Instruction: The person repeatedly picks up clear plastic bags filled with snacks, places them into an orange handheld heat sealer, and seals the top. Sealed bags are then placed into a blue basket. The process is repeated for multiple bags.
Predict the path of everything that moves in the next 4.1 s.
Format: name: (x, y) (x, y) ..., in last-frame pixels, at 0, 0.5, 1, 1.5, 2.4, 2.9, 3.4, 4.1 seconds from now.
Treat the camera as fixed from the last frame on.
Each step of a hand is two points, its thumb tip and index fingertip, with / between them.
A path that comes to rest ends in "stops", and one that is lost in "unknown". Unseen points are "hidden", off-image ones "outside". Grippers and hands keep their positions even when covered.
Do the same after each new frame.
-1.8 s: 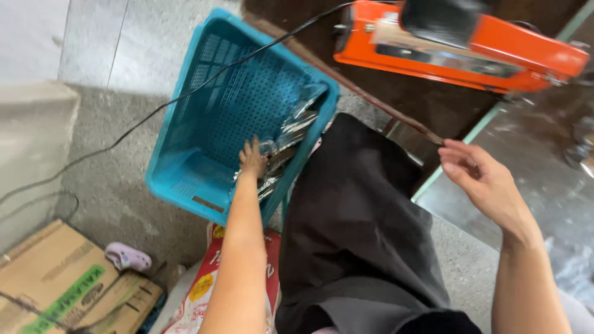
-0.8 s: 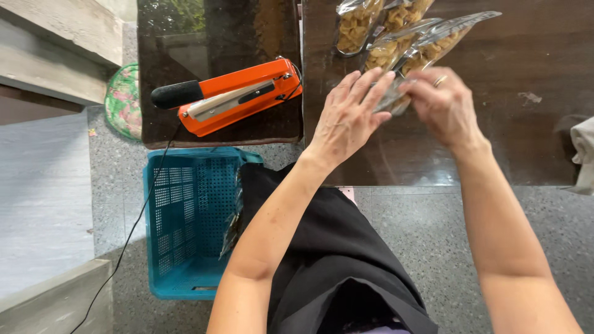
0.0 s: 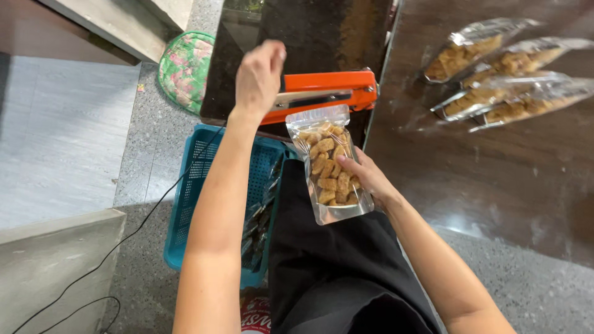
orange heat sealer: (311, 96) (321, 97) (323, 97) (323, 98) (325, 104) (325, 105) (320, 101) (303, 107)
clear snack bag: (329, 165) (307, 148) (308, 147) (310, 148) (308, 150) (308, 150) (302, 163) (275, 200)
left hand: (284, 55)/(282, 54) (285, 52)/(277, 60) (281, 57)/(275, 69) (282, 57)/(279, 69) (289, 67)/(288, 76) (292, 70)/(290, 78) (298, 64)/(296, 63) (231, 168)/(238, 151)
right hand: (339, 157)/(334, 148) (311, 132)/(308, 135) (312, 127)/(308, 132) (313, 128)/(310, 131) (308, 132)/(306, 135) (310, 133)/(307, 136) (305, 149)/(303, 149) (275, 207)/(276, 180)

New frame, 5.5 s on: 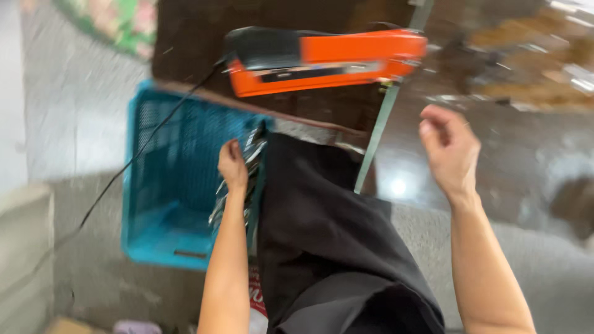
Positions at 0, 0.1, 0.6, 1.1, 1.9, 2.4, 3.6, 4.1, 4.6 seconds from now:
orange heat sealer: (323, 63) (323, 63) (323, 63) (323, 63) (334, 55) (340, 53) stops
clear snack bag: (538, 93) (538, 93) (557, 64) (465, 183) (325, 131) (317, 124) stops
left hand: (238, 145)/(235, 144) (246, 134)/(252, 140) (465, 125)/(481, 98) (502, 174)/(510, 153) outside outside/(275, 1) outside/(285, 2) stops
right hand: (429, 128)/(432, 113) (503, 119)/(509, 103) outside (534, 178)/(535, 142) (346, 130)/(339, 125) (335, 114)/(329, 113) (337, 115)/(334, 111) stops

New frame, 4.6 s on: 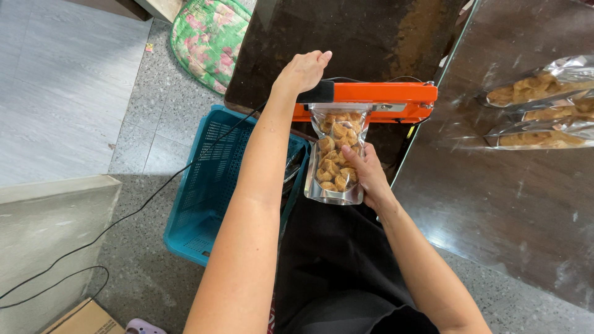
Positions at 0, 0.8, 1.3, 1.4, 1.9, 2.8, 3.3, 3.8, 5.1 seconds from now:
clear snack bag: (337, 153) (343, 193) (344, 223) (343, 225) (341, 231) (313, 213) (263, 170) (287, 190) hidden
clear snack bag: (538, 138) (538, 138) (538, 138) (538, 138) (538, 138) (538, 138) hidden hidden (552, 128)
left hand: (327, 52)/(322, 60) (353, 129)/(347, 114) (328, 157)/(318, 163) (323, 152)/(312, 170) (327, 157)/(315, 171) (277, 190)/(289, 190) (256, 171)/(258, 162) (279, 184)/(279, 174) (490, 160)/(509, 130)
right hand: (347, 146)/(348, 145) (349, 195)/(349, 182) (352, 233)/(351, 208) (356, 237)/(351, 212) (352, 246)/(348, 218) (327, 224)/(321, 193) (368, 182)/(375, 148) (363, 189)/(373, 155) (581, 120)/(580, 121)

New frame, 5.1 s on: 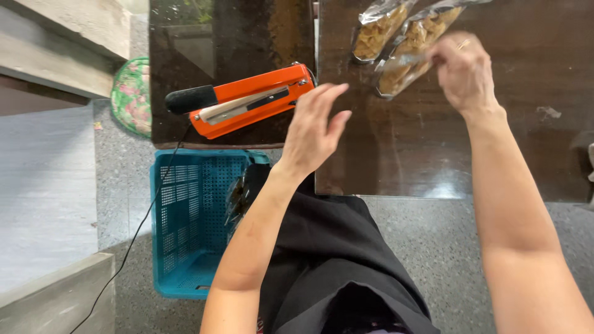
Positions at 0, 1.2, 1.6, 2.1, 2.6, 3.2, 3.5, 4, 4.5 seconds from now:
orange heat sealer: (251, 100) (266, 107) (275, 102) (278, 102) (281, 99) (281, 100) (282, 100) (266, 100) (266, 100)
clear snack bag: (405, 71) (258, 170) (239, 157) (234, 153) (233, 150) (236, 150) (236, 151) (240, 193) (275, 254)
left hand: (347, 116)/(342, 86) (217, 56)/(213, 61) (220, 67)/(219, 76) (219, 72)/(221, 82) (223, 71)/(227, 80) (220, 77)/(224, 87) (218, 72)/(219, 81) (240, 102)/(233, 95) (266, 175)/(264, 187)
right hand: (432, 56)/(430, 57) (281, 162)/(286, 157) (263, 148)/(272, 145) (259, 145)/(268, 142) (259, 145)/(269, 141) (261, 147)/(272, 142) (259, 146)/(268, 141) (268, 186)/(274, 170) (314, 246)/(307, 213)

